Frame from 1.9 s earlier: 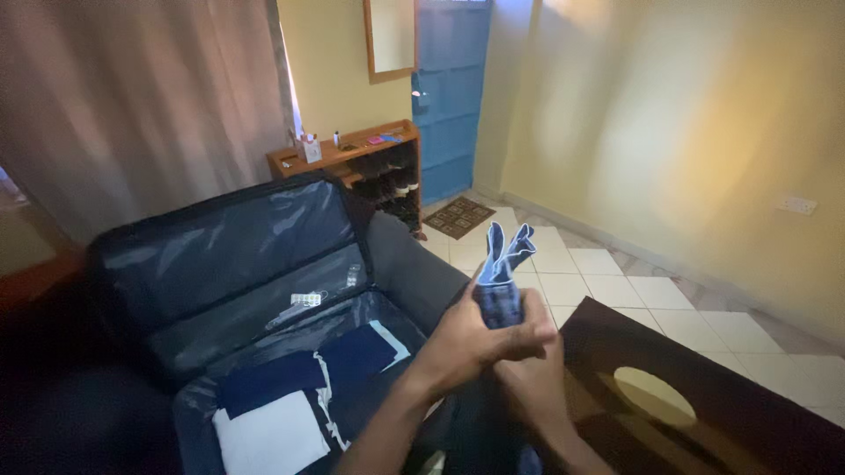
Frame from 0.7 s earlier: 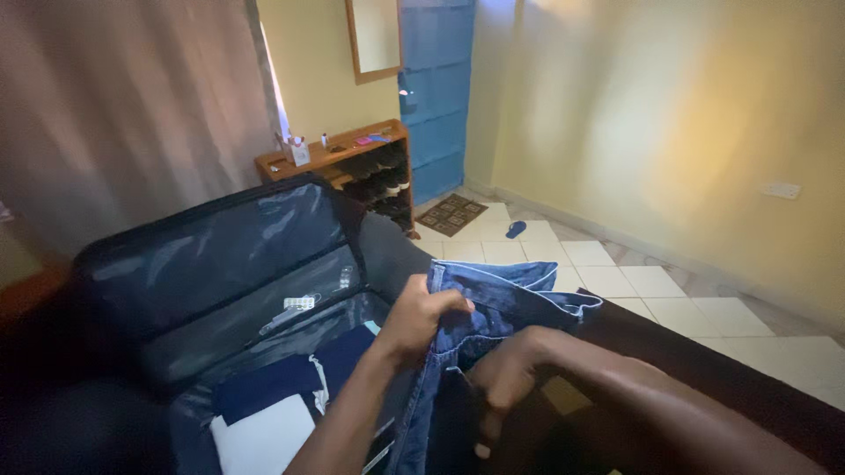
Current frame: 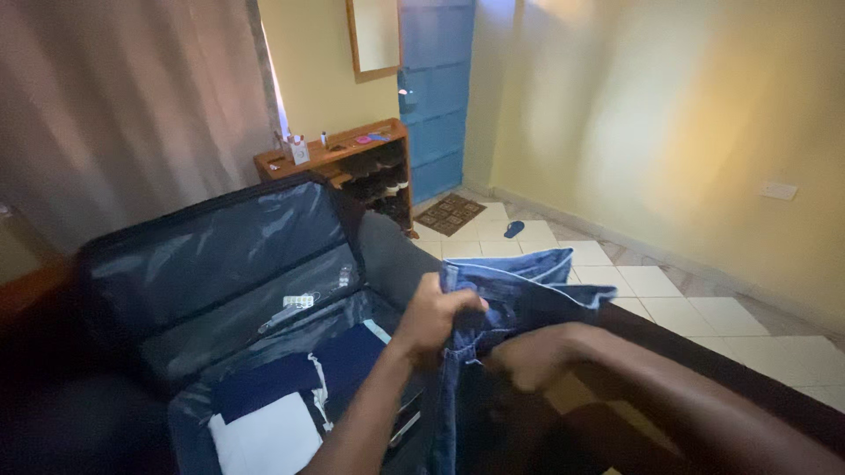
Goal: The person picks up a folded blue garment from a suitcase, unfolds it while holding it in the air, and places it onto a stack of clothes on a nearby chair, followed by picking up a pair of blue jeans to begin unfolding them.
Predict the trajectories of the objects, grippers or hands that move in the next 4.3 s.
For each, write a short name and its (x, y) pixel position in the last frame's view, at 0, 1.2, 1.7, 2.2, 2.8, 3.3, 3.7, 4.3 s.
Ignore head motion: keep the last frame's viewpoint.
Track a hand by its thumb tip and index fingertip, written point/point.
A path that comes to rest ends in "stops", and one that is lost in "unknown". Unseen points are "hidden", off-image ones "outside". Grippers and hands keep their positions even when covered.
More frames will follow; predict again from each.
blue jeans: (486, 332) (475, 336) (521, 301) (524, 342) (538, 344) (540, 354) (541, 354) (540, 342)
left hand: (478, 301)/(485, 300) (451, 282)/(450, 280) (543, 378)/(522, 327) (474, 332)/(497, 326) (521, 319)/(538, 327) (510, 371)/(506, 366) (515, 362)/(509, 360) (507, 329)/(527, 344)
right hand: (529, 397)/(513, 390) (519, 303)/(499, 309) (509, 298)/(496, 305) (538, 307)/(531, 314) (557, 328)/(553, 340) (567, 334)/(563, 348) (573, 332)/(562, 342) (564, 324)/(556, 329)

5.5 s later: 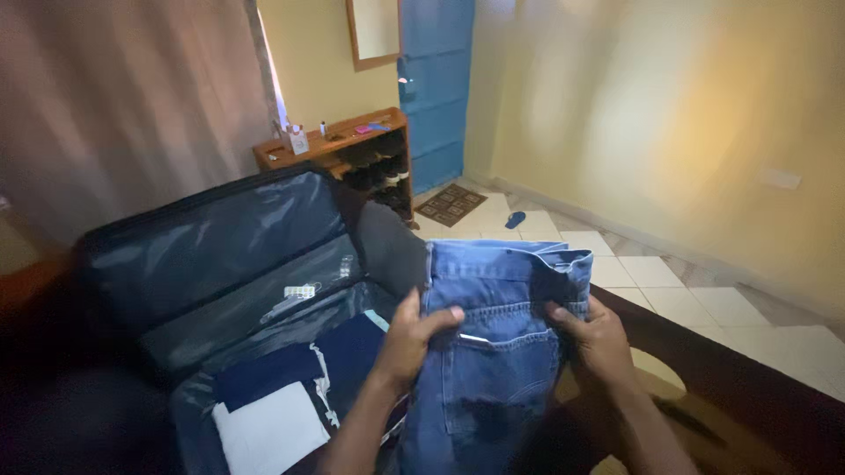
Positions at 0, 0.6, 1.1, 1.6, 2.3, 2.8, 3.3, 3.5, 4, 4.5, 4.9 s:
blue jeans: (496, 354) (518, 354) (518, 361) (514, 373) (513, 365) (509, 368) (510, 368) (509, 367) (526, 353) stops
left hand: (453, 314)/(454, 296) (468, 300)/(469, 296) (488, 318)/(478, 299) (484, 312)/(477, 301) (487, 295)/(480, 288) (472, 296)/(468, 301) (487, 325)/(476, 290) (479, 324)/(472, 294) (477, 316)/(467, 302) (475, 326)/(478, 326) (480, 355)/(478, 327)
right hand: (555, 309)/(549, 304) (573, 295)/(563, 299) (574, 303)/(559, 309) (584, 283)/(567, 303) (594, 328)/(570, 282) (563, 317)/(564, 314) (563, 295)/(565, 300) (561, 295)/(562, 296) (584, 288)/(584, 284) (604, 284)/(600, 285) (602, 283)/(596, 285)

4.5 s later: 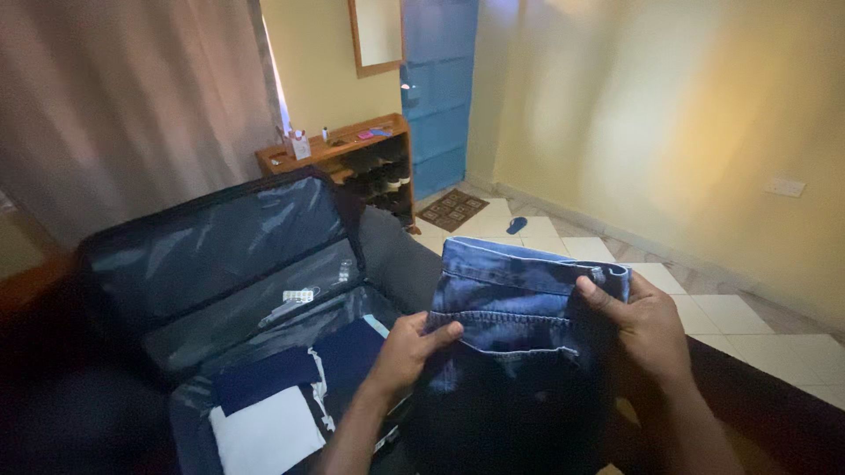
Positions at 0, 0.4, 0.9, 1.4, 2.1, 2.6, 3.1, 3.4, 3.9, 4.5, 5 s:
blue jeans: (520, 354) (515, 352) (506, 350) (503, 308) (475, 315) (477, 358) (522, 374) (547, 353) (553, 357) (489, 367) (461, 351)
left hand: (461, 327)/(465, 327) (466, 355)/(464, 328) (462, 329)/(452, 314) (526, 345)/(505, 289) (441, 311)/(447, 318) (331, 293)/(343, 294) (398, 328)/(412, 333) (467, 327)/(506, 339) (493, 349)/(530, 353) (436, 331)/(462, 307) (419, 315)/(446, 290)
right hand: (583, 281)/(580, 283) (581, 280)/(576, 283) (571, 276)/(565, 272) (540, 279)/(509, 278) (510, 343)/(509, 331) (632, 304)/(616, 297) (635, 236)/(630, 247) (604, 194)/(592, 207) (538, 208)/(534, 211) (468, 265)/(457, 272) (519, 394)/(496, 329)

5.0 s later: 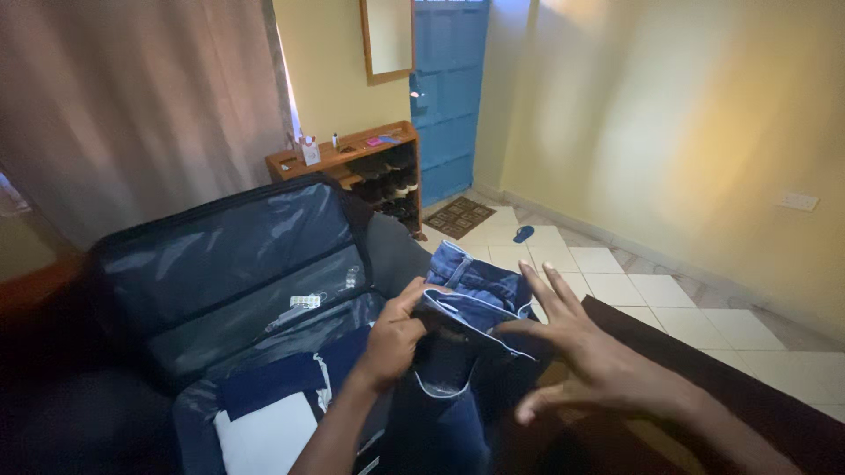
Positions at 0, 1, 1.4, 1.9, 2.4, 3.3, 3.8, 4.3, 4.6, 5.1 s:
blue jeans: (469, 363) (488, 381) (483, 387) (490, 382) (488, 373) (520, 384) (522, 374) (500, 362) (512, 303) (523, 300)
left hand: (428, 326)/(455, 301) (434, 323)/(462, 298) (436, 321)/(461, 297) (438, 313)/(450, 307) (439, 316)/(450, 306) (494, 335)/(490, 324) (490, 363)/(483, 311) (486, 310)/(490, 303) (481, 301)/(488, 290) (473, 313)/(490, 293)
right hand: (527, 408)/(504, 340) (556, 425)/(514, 333) (573, 420)/(538, 349) (565, 408)/(543, 357) (566, 374)/(550, 351) (572, 305)/(566, 312) (578, 269)/(569, 287) (537, 344)/(523, 327) (462, 387)/(455, 355) (457, 386)/(457, 375)

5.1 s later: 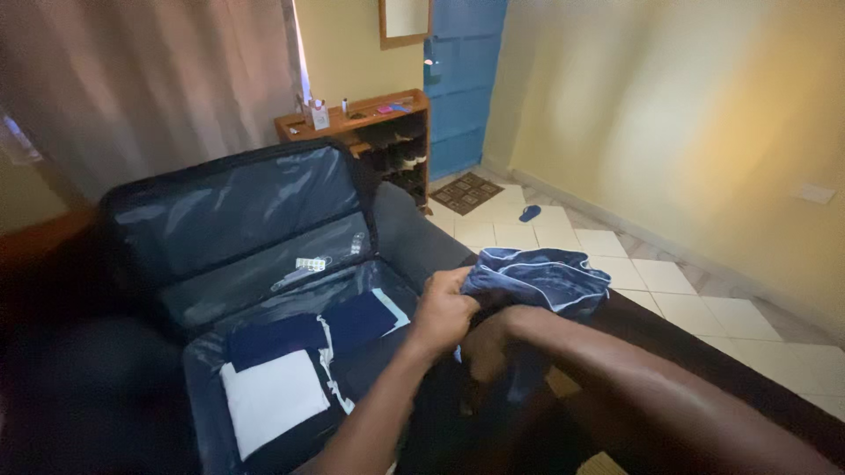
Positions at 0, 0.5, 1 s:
blue jeans: (528, 293) (489, 326) (508, 305)
left hand: (475, 304)/(494, 284) (483, 296)/(482, 286) (532, 354)/(521, 310)
right hand: (454, 376)/(456, 364) (547, 287)/(528, 297) (532, 304)/(527, 309)

